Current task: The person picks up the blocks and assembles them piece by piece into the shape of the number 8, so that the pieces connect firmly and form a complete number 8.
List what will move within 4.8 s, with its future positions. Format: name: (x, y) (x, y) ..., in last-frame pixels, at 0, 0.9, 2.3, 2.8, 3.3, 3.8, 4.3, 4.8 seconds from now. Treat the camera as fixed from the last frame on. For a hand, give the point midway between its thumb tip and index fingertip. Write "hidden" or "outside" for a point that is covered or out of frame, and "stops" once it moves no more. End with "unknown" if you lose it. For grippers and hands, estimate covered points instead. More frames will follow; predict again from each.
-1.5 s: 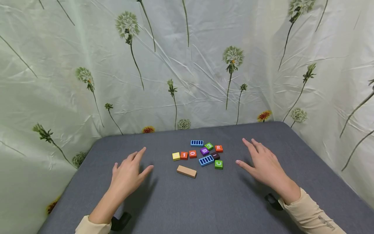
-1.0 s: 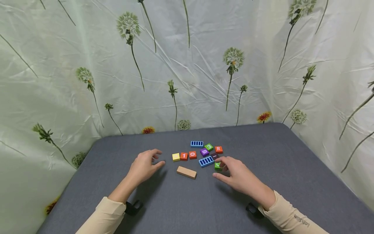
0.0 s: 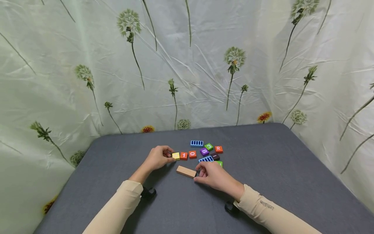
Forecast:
plain wooden rectangular block: (186, 172) (186, 172) (188, 180) (190, 186) stops
yellow square tile: (176, 156) (176, 156) (173, 162) (174, 172) (176, 176) stops
left hand: (172, 158) (171, 159) (169, 165) (170, 177) (171, 180) stops
right hand: (193, 177) (192, 177) (195, 183) (197, 189) stops

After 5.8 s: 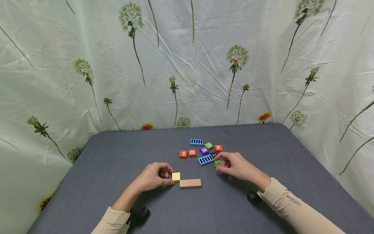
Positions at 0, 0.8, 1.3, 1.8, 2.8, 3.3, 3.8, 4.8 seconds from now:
green tile with letter C: (218, 164) (218, 165) (219, 165) (219, 166) (210, 170) (203, 173) stops
right hand: (214, 167) (218, 165) (218, 167) (219, 168) (212, 172) (205, 175) stops

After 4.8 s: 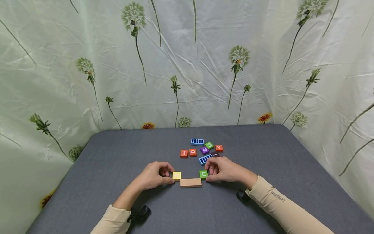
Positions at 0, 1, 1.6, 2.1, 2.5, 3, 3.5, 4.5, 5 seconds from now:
left hand: (172, 180) (172, 179) (171, 179) (172, 176) (171, 163) (177, 156) (182, 156) stops

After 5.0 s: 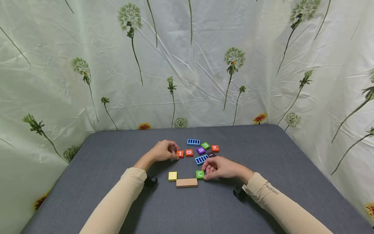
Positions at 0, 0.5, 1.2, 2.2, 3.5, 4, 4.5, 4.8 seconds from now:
red tile with number 1: (180, 154) (179, 154) (176, 154) (174, 173) (172, 190) stops
left hand: (177, 156) (176, 155) (172, 157) (170, 176) (168, 194) stops

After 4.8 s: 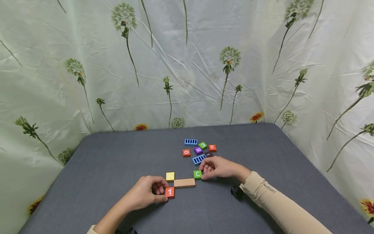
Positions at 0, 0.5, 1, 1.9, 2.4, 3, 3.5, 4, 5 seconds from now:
right hand: (200, 176) (200, 176) (200, 176) (200, 176) (200, 176) (200, 173) (206, 159) (212, 146) (213, 148)

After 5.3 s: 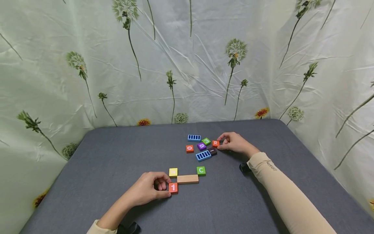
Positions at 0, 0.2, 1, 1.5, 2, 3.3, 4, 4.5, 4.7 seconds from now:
red tile with letter R: (216, 144) (216, 144) (221, 150) (218, 158) (213, 171) (203, 187) stops
right hand: (217, 145) (218, 145) (222, 152) (220, 161) (216, 174) (206, 189) stops

